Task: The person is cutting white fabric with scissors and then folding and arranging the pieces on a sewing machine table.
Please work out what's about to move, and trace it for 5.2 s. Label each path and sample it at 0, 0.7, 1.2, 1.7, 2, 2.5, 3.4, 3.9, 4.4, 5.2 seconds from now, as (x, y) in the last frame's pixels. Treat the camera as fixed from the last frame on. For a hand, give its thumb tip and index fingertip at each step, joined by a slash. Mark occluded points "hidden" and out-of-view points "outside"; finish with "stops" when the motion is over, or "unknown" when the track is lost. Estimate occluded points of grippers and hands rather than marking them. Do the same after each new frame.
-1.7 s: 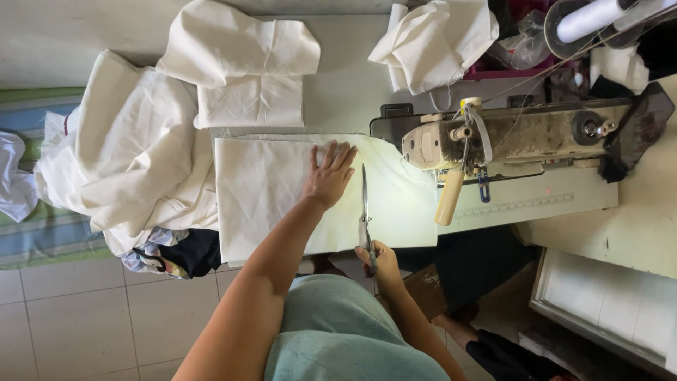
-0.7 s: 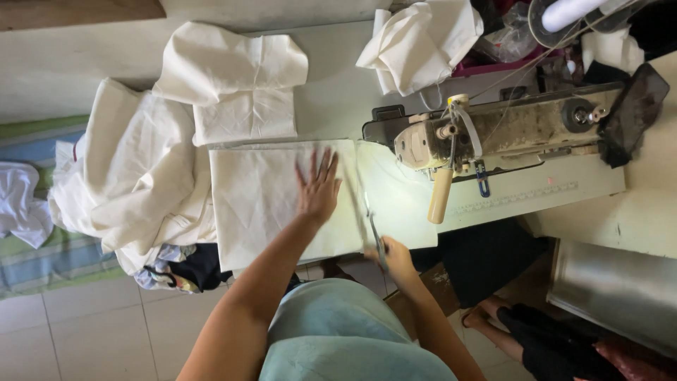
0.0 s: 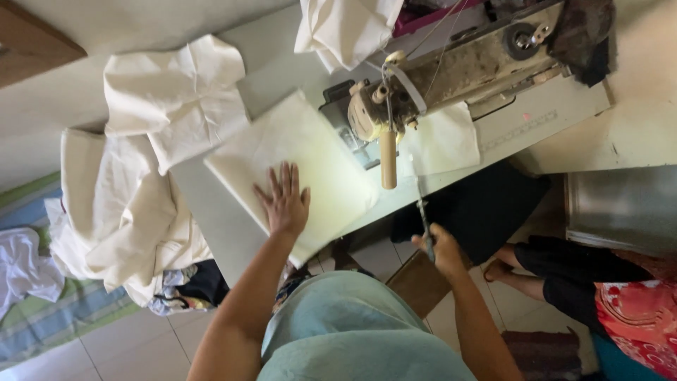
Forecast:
large metal scissors: (424, 220) (373, 242) (372, 241) (372, 244) (372, 249) (373, 248) (364, 238) (359, 234) (349, 217) (344, 218)
folded white fabric panel: (293, 175) (303, 156) (303, 156) (301, 158) (301, 160) (303, 167) (303, 177) (303, 184) (304, 186) (307, 193)
left hand: (307, 190)/(294, 165) (314, 187)/(300, 165) (326, 195)/(316, 172) (336, 201)/(319, 173) (344, 213)/(321, 175) (348, 221)/(323, 181) (349, 235)/(319, 191) (338, 219)/(318, 195) (338, 222)/(312, 186) (317, 198)/(305, 182)
right hand: (410, 240)/(423, 243) (372, 274)/(384, 277) (368, 275)/(381, 279) (369, 277)/(383, 280) (371, 285)/(387, 288) (372, 282)/(385, 285) (361, 274)/(375, 274) (355, 268)/(370, 269) (347, 250)/(359, 253) (341, 247)/(355, 255)

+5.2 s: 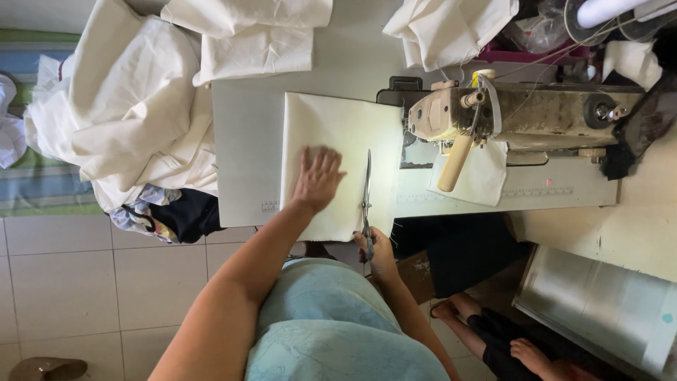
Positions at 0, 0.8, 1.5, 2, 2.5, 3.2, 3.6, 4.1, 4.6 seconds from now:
large metal scissors: (366, 205) (361, 181) (362, 169) (365, 168) (392, 276) (370, 275) (353, 252) (374, 227) (373, 224)
folded white fabric panel: (338, 167) (332, 174) (324, 178) (317, 181) (281, 158) (292, 135) (301, 141) (298, 143) (296, 154)
narrow white fabric strip: hidden (384, 164) (384, 164) (384, 164) (433, 210) (431, 235) stops
left hand: (347, 175)/(340, 156) (339, 179)/(332, 149) (339, 180)/(332, 149) (339, 184)/(331, 153) (290, 169)/(272, 147) (326, 199)/(333, 184) (324, 179)/(324, 177) (333, 176)/(338, 152) (332, 195)/(338, 167)
right hand: (353, 231)/(361, 244) (349, 205)/(356, 218) (349, 191)/(358, 206) (350, 185)/(359, 200) (382, 291)/(376, 291) (358, 303)/(354, 291) (356, 279)/(340, 275) (394, 255)/(358, 255) (393, 248)/(358, 248)

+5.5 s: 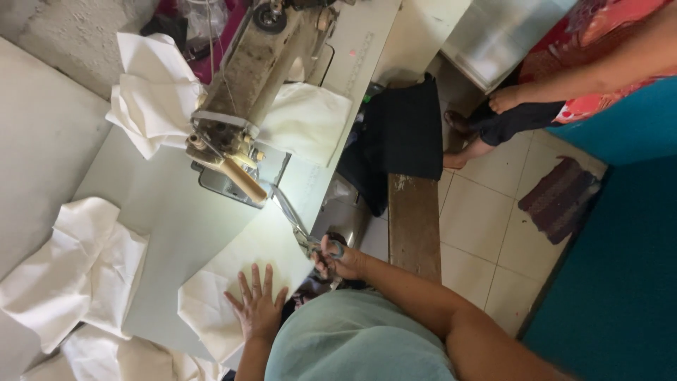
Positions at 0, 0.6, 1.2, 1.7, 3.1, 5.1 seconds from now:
large metal scissors: (304, 236) (304, 176) hidden hidden (401, 242) hidden
folded white fabric panel: (245, 277) (272, 253) (90, 257) stops
wide white fabric offcut: (307, 122) (307, 122) (307, 122) (307, 122) (419, 151) hidden
long white fabric piece: (111, 360) (111, 360) (111, 360) outside (91, 361) outside
left hand: (286, 288)/(268, 265) (241, 264)/(236, 256) (47, 319)/outside outside (382, 168)/(393, 159) outside
right hand: (323, 237)/(317, 262) (304, 207)/(321, 203) (317, 174)/(325, 165) (321, 125)/(332, 114) (417, 206)/(419, 202) unknown

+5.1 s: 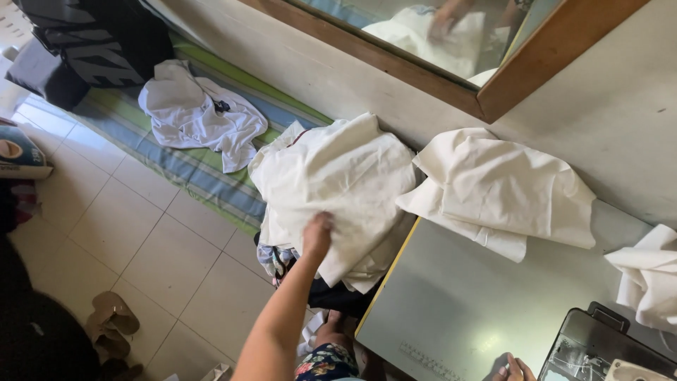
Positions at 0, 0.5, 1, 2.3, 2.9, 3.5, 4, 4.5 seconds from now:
large metal scissors: hidden hidden (491, 373) outside stops
long white fabric piece: (341, 190) (340, 193) (338, 195) (459, 285) (443, 292) (467, 324) (470, 328) outside
left hand: (329, 223)/(332, 217) (306, 221)/(302, 225) (296, 217)/(297, 219) (414, 346)/(442, 314) (420, 326)/(433, 302) (499, 290)/(487, 293) (509, 300)/(492, 302) (470, 309)/(474, 284)

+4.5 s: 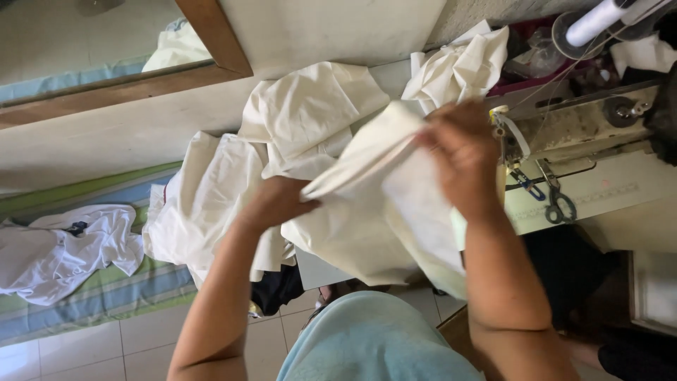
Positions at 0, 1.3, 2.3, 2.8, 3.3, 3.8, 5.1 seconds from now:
long white fabric piece: (370, 201) (337, 222) (371, 217) (374, 215) (370, 216) (368, 218) (388, 206)
left hand: (319, 203)/(315, 186) (226, 298)/(234, 294) (302, 196)/(299, 177) (296, 194)/(293, 184) (297, 199)/(293, 192) (298, 197)/(295, 194) (311, 180)/(317, 169)
right hand: (415, 132)/(421, 143) (454, 246)/(455, 259) (491, 194)/(489, 191) (484, 181)/(488, 185) (486, 182)/(494, 186) (489, 179)/(492, 184) (467, 186)/(479, 177)

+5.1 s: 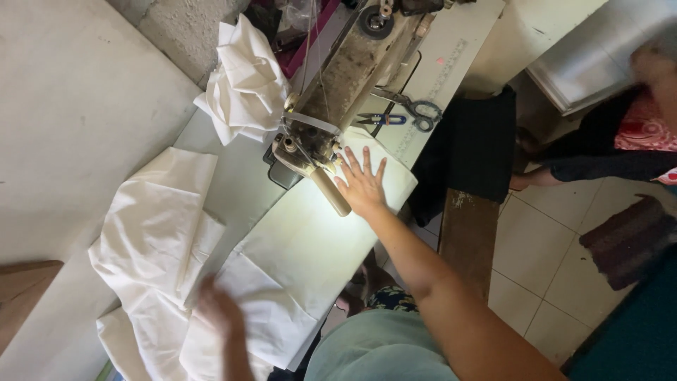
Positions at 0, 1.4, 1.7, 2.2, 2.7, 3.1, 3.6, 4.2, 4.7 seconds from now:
long white fabric piece: (291, 254) (301, 252) (308, 241) (336, 213) (350, 192) (350, 192) (349, 194) (345, 197) (313, 242)
left hand: (214, 289)/(212, 273) (234, 280)/(233, 271) (339, 267)/(335, 244) (288, 283)/(264, 270) (247, 348)/(252, 345) (275, 299)/(281, 304) (297, 306)/(279, 317) (284, 312)/(275, 320) (298, 264)/(279, 250)
right hand: (334, 179)/(340, 158) (338, 181)/(343, 191) (340, 194)/(337, 176) (304, 251)/(290, 234) (342, 196)/(335, 176) (340, 205)/(333, 186) stops

